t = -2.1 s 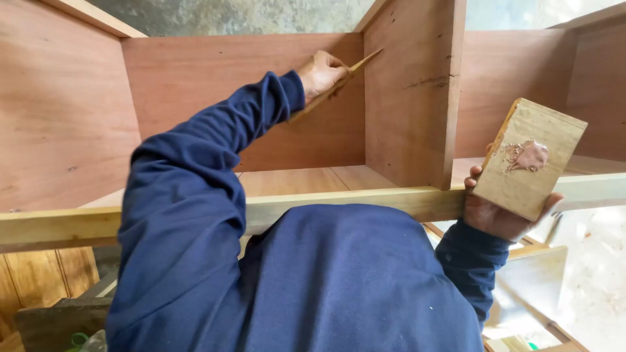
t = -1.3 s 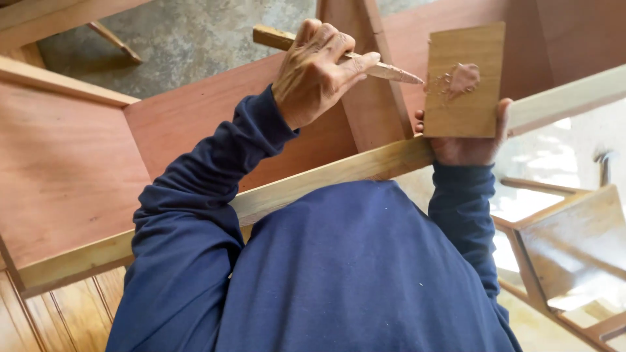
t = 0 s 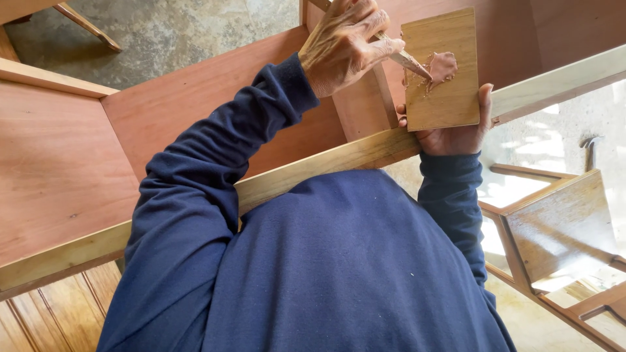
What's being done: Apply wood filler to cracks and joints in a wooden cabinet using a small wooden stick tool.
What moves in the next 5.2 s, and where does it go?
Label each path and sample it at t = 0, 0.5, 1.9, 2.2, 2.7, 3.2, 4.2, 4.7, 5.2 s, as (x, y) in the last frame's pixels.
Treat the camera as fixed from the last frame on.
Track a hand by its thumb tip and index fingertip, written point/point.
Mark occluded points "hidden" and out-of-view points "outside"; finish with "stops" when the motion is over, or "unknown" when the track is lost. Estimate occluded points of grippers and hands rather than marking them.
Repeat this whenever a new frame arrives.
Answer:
thin pointed wooden stick: (370, 37) (367, 58) (331, 47) (332, 46) stops
wooden block with pink filler: (440, 70) (441, 72) (459, 80) (459, 80) (462, 79) (462, 77) (465, 76) (468, 79) (470, 79)
left hand: (381, 51)/(394, 44) (380, 75)/(392, 61) (326, 56)/(334, 43) (327, 56)/(334, 43) (327, 56)/(333, 42) (330, 55)/(334, 42) (332, 55)/(328, 39) (335, 57)/(334, 41) (333, 57)/(333, 43)
right hand: (495, 85)/(441, 67) (494, 90)/(433, 67) (504, 95)/(452, 70) (503, 96)/(452, 72) (505, 97)/(452, 70) (503, 97)/(452, 67) (507, 96)/(454, 70) (510, 99)/(458, 73) (511, 101)/(460, 70)

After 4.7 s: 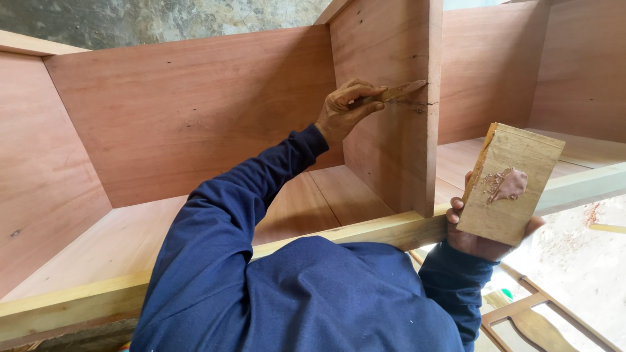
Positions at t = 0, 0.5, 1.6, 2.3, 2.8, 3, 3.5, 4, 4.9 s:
thin pointed wooden stick: (385, 95) (384, 93) (389, 86) (388, 88) (388, 81) (391, 91) (384, 74) (387, 73) (370, 96)
left hand: (380, 108)/(385, 92) (376, 106)/(381, 92) (388, 93)/(393, 79) (384, 98)/(389, 83) (382, 90)/(386, 76) (386, 100)/(391, 86) (377, 86)/(380, 73) (382, 85)/(384, 72) (364, 96)/(370, 100)

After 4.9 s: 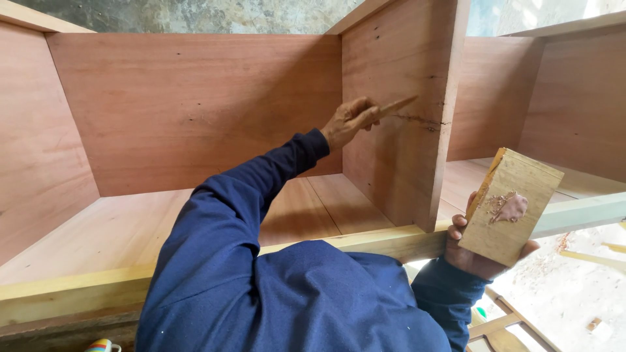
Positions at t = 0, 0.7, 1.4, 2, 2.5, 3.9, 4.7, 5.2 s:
thin pointed wooden stick: (379, 111) (439, 143) (460, 143) (456, 145) (437, 119) (403, 91) stops
wooden block with pink filler: (511, 206) (483, 199) (487, 197) (489, 203) (489, 198) (505, 197) stops
left hand: (375, 110)/(379, 115) (451, 168)/(464, 162) (465, 162)/(473, 157) (457, 169)/(468, 164) (429, 125)/(439, 118) (395, 102)/(401, 88) (396, 98)/(403, 85) (397, 98)/(400, 84)
right hand: (536, 246)/(507, 200) (518, 237)/(483, 193) (525, 232)/(488, 186) (530, 236)/(492, 190) (527, 232)/(491, 189) (537, 231)/(502, 186) stops

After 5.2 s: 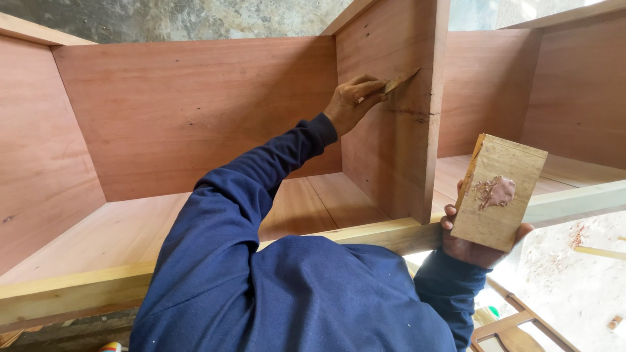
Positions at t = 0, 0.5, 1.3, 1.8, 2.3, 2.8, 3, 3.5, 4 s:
thin pointed wooden stick: (390, 87) (390, 84) (392, 85) (391, 84) (379, 86) (369, 70) (353, 74) (346, 80) (396, 103)
wooden block with pink filler: (499, 193) (503, 195) (502, 192) (504, 194) (496, 197) (482, 192) (481, 192) (486, 187) (493, 188)
left hand: (384, 97)/(387, 83) (381, 97)/(381, 82) (384, 96)/(385, 83) (382, 96)/(384, 80) (374, 91)/(375, 79) (367, 83)/(369, 67) (350, 83)/(355, 68) (340, 85)/(343, 71) (398, 104)/(403, 90)
right hand: (533, 227)/(495, 183) (536, 229)/(499, 185) (536, 228)/(496, 183) (536, 229)/(498, 183) (532, 232)/(497, 189) (514, 223)/(482, 182) (514, 224)/(483, 182) (529, 217)/(488, 175) (535, 220)/(498, 178)

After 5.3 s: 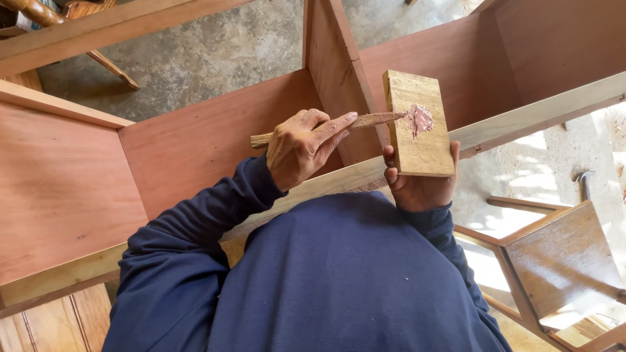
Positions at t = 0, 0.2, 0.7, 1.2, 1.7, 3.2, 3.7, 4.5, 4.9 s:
thin pointed wooden stick: (328, 128) (332, 129) (300, 128) (342, 137) (305, 140) (304, 107) (310, 83) (314, 99) (316, 101)
wooden block with pink filler: (419, 124) (417, 124) (446, 131) (417, 128) (446, 136) (420, 129) (409, 130) (403, 133) (403, 132)
left hand: (345, 135)/(353, 113) (347, 136)/(357, 115) (321, 131)/(329, 112) (346, 133)/(343, 147) (312, 133)/(308, 144) (331, 120)/(329, 106) (336, 106)/(342, 98) (343, 117)/(346, 104) (345, 119)/(347, 105)
right hand: (458, 143)/(409, 124) (458, 142)/(408, 124) (486, 159)/(438, 124) (459, 148)/(410, 128) (488, 162)/(448, 121) (467, 148)/(411, 129) (462, 142)/(402, 129) (456, 138)/(394, 127) (454, 137)/(394, 130)

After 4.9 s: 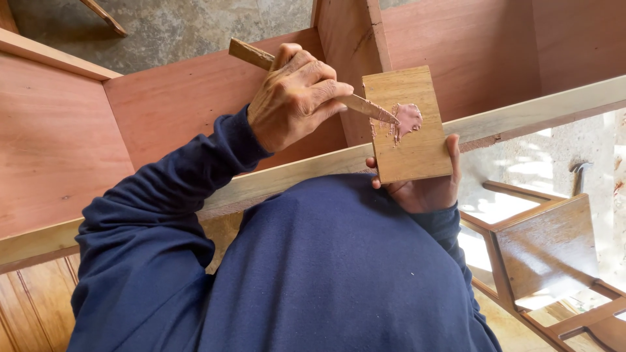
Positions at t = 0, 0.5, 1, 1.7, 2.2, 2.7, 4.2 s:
thin pointed wooden stick: (314, 85) (317, 87) (337, 114) (309, 85) (307, 90) (310, 99) (344, 70)
wooden block with pink filler: (407, 125) (405, 127) (408, 130) (413, 126) (411, 127) (409, 127) (502, 108)
left hand: (344, 108)/(348, 92) (347, 113)/(349, 99) (341, 119)/(347, 112) (344, 103)/(334, 93) (346, 106)/(331, 95) (348, 115)/(326, 109) (343, 63)/(348, 61)
right hand: (462, 136)/(398, 121) (460, 136)/(398, 118) (461, 139)/(399, 121) (467, 141)/(406, 123) (468, 142)/(404, 120) (464, 140)/(400, 121) (546, 141)/(494, 109)

